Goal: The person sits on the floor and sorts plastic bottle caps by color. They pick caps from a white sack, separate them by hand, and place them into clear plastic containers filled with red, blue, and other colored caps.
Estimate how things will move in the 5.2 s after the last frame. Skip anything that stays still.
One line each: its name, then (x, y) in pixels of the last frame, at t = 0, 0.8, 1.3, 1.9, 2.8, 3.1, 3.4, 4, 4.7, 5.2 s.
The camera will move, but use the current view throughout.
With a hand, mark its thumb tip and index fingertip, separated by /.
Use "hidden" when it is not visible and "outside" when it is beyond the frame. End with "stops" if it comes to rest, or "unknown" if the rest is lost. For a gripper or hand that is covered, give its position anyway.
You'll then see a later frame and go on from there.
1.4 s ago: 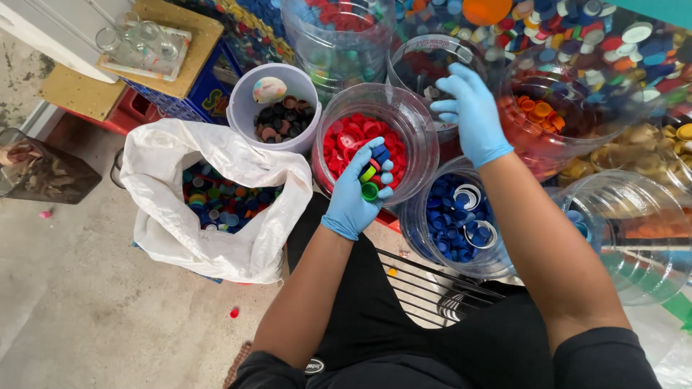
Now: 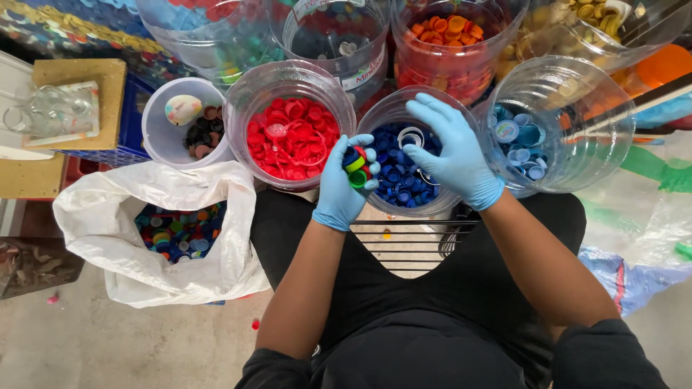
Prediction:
dark blue bottle cap: (350, 157) (391, 143) (421, 133) hidden hidden hidden hidden hidden hidden hidden
lime green bottle cap: (356, 164) (389, 182) (386, 177) (380, 155) hidden hidden hidden hidden hidden hidden
green bottle cap: (357, 179) (389, 194) (385, 196) (376, 197) hidden hidden hidden hidden hidden (319, 207)
red bottle cap: (367, 172) (383, 171) (394, 171) (380, 178) hidden hidden hidden hidden hidden (318, 197)
left hand: (346, 135)/(369, 138) (378, 129)/(396, 155) (369, 137)/(410, 167) (362, 141)/(395, 163) (376, 188)/(391, 187) (352, 247)/(368, 242) (392, 254)/(410, 249) (413, 169)/(433, 165) (406, 188)/(397, 180) (279, 168)/(317, 165)
right hand: (404, 149)/(408, 105) (390, 170)/(383, 154) (424, 133)/(420, 113) (382, 165)/(382, 157) (296, 57)/(281, 57) (323, 192)/(315, 199) (385, 234)/(377, 239) (390, 216)/(379, 218) (393, 196)/(389, 176) (313, 145)/(302, 115)

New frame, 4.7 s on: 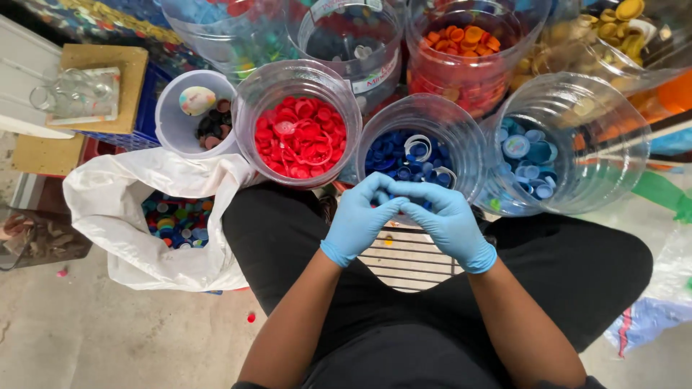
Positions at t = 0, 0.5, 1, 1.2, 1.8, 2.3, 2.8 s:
green bottle cap: hidden (320, 210) (366, 181) (411, 153) (427, 143) (437, 143) (386, 151)
red bottle cap: hidden (319, 200) (350, 196) (370, 185) hidden hidden hidden
left hand: (407, 198)/(398, 189) (283, 168)/(321, 168) (333, 160)/(354, 158) (373, 189)/(377, 154) (322, 140)/(305, 125) (398, 166)/(403, 132) (362, 112)/(365, 114)
right hand: (393, 205)/(390, 185) (317, 149)/(308, 118) (355, 193)/(358, 165) (400, 163)/(408, 133) (416, 153)/(425, 124) (423, 152)/(434, 122) (416, 151)/(415, 137)

